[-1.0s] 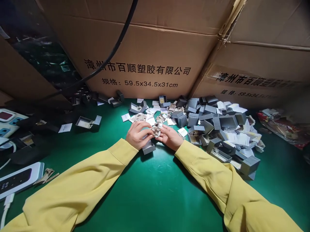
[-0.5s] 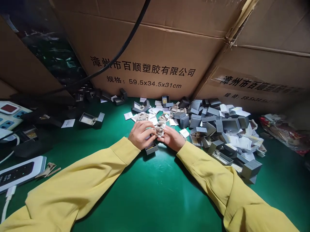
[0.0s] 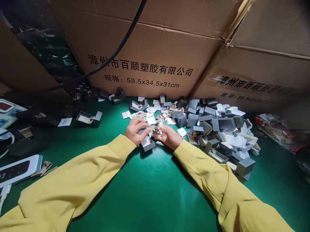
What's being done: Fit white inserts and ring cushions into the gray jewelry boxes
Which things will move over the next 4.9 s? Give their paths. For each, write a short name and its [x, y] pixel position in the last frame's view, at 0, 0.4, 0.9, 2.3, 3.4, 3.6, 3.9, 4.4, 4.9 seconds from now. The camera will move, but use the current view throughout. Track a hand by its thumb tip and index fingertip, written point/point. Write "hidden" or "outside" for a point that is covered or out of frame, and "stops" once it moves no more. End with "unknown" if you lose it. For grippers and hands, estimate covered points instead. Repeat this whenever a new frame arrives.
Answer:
left hand: [150, 129]/[151, 128] [153, 132]/[152, 131] [151, 130]/[151, 131] [150, 128]/[149, 129] [149, 128]/[149, 120] [155, 133]/[154, 128] [152, 130]/[153, 130] [152, 133]/[151, 132] [148, 136]/[150, 117]

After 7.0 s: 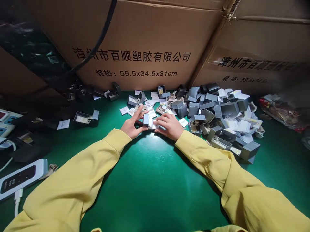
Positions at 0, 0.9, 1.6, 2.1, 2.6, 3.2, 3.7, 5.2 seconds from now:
gray jewelry box with white lining: [148, 121] [148, 122] [147, 122] [145, 121] [144, 121] [146, 121] [152, 130] [152, 128]
left hand: [149, 129]/[142, 105] [147, 128]/[146, 108] [147, 128]/[142, 105] [147, 128]/[141, 105] [146, 129]/[141, 105] [147, 129]/[144, 107] [147, 130]/[148, 112] [152, 135]/[151, 118]
right hand: [155, 131]/[154, 124] [154, 129]/[155, 122] [150, 129]/[147, 124] [149, 129]/[146, 127] [146, 129]/[147, 128] [150, 135]/[144, 128] [156, 122]/[156, 128] [154, 127]/[153, 127]

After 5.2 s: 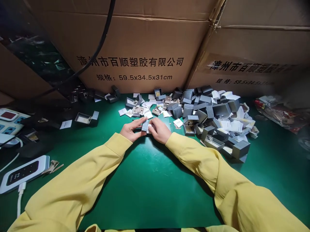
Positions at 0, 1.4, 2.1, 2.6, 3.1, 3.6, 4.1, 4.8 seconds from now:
gray jewelry box with white lining: [146, 127] [151, 127] [144, 122] [153, 112] [148, 115] [153, 121] [155, 125] [151, 125]
left hand: [147, 134]/[147, 118] [145, 130]/[151, 123] [140, 124]/[141, 114] [150, 112]/[150, 106] [150, 114]/[147, 110] [152, 119]/[151, 114] [148, 124]/[151, 118] [148, 123]/[152, 119]
right hand: [149, 127]/[149, 127] [149, 122]/[148, 121] [149, 122]/[147, 120] [157, 113]/[157, 112] [154, 116]/[153, 113] [156, 117]/[156, 111] [153, 120]/[153, 117] [153, 119]/[154, 116]

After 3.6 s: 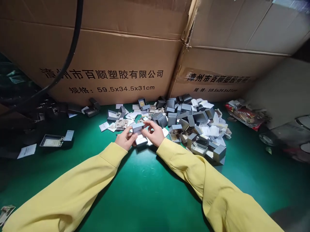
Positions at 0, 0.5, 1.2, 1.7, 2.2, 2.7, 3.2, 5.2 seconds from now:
gray jewelry box with white lining: [139, 135] [141, 139] [137, 140] [135, 135] [136, 139] [136, 134] [188, 102] hidden
pile of gray boxes and white inserts: [194, 125] [194, 125] [194, 125] [194, 125] [194, 125] [194, 125] [194, 125] [136, 121]
left hand: [138, 133]/[137, 127] [134, 140]/[136, 132] [134, 139]/[138, 132] [134, 140]/[131, 125] [135, 144]/[135, 133] [135, 141]/[134, 126] [184, 109]/[188, 94] [147, 147]/[142, 133]
right hand: [142, 130]/[141, 123] [138, 135]/[138, 131] [139, 134]/[139, 130] [138, 131]/[140, 125] [138, 139]/[139, 141] [134, 145]/[134, 133] [193, 108]/[191, 101] [154, 102]/[145, 102]

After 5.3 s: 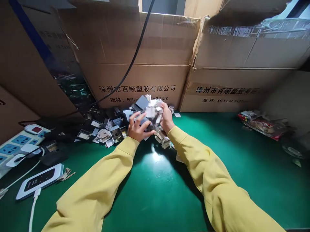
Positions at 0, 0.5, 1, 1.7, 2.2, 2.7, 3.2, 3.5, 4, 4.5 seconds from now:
pile of gray boxes and white inserts: [149, 117] [135, 123] [127, 121] stops
gray hinged jewelry box: hidden hidden [169, 110] [169, 110] [169, 110] [167, 111] [168, 113] [168, 122] [169, 137] [169, 137]
bunch of loose white inserts: hidden [179, 154] [178, 149] [172, 130] [171, 130] [169, 129] [165, 124] [162, 121] stops
left hand: [154, 131]/[149, 122] [119, 101]/[121, 100] [160, 163]/[163, 144] [163, 139]/[170, 131] [177, 147]/[181, 147] [174, 144]/[178, 144] [174, 138]/[178, 140] [172, 132]/[175, 132] [166, 127]/[177, 135] [165, 127]/[175, 131]
right hand: [162, 101]/[156, 101] [144, 92]/[141, 90] [177, 159]/[172, 139] [184, 110]/[181, 109] [175, 109]/[174, 106] [170, 114]/[170, 110] [171, 113]/[166, 111] [179, 110]/[178, 100] [177, 131]/[171, 126] [177, 122]/[175, 119]

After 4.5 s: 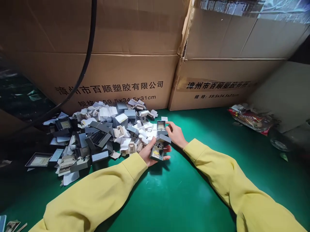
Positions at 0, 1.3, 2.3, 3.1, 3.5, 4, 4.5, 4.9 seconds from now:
gray hinged jewelry box: [160, 147] [152, 138] [158, 139] stops
white insert card: hidden [164, 133] [156, 141] [158, 142] hidden hidden hidden hidden
left hand: [155, 136]/[167, 141] [147, 131]/[156, 131] [152, 133]/[156, 131] [156, 135]/[158, 131] [156, 137]/[156, 128] [157, 138]/[157, 129] stops
right hand: [168, 127]/[166, 123] [168, 128]/[167, 128] [158, 137]/[158, 138] [160, 137]/[159, 136] [159, 138]/[158, 138] [157, 139]/[158, 140] [159, 138]/[157, 138] [158, 140]/[161, 141]

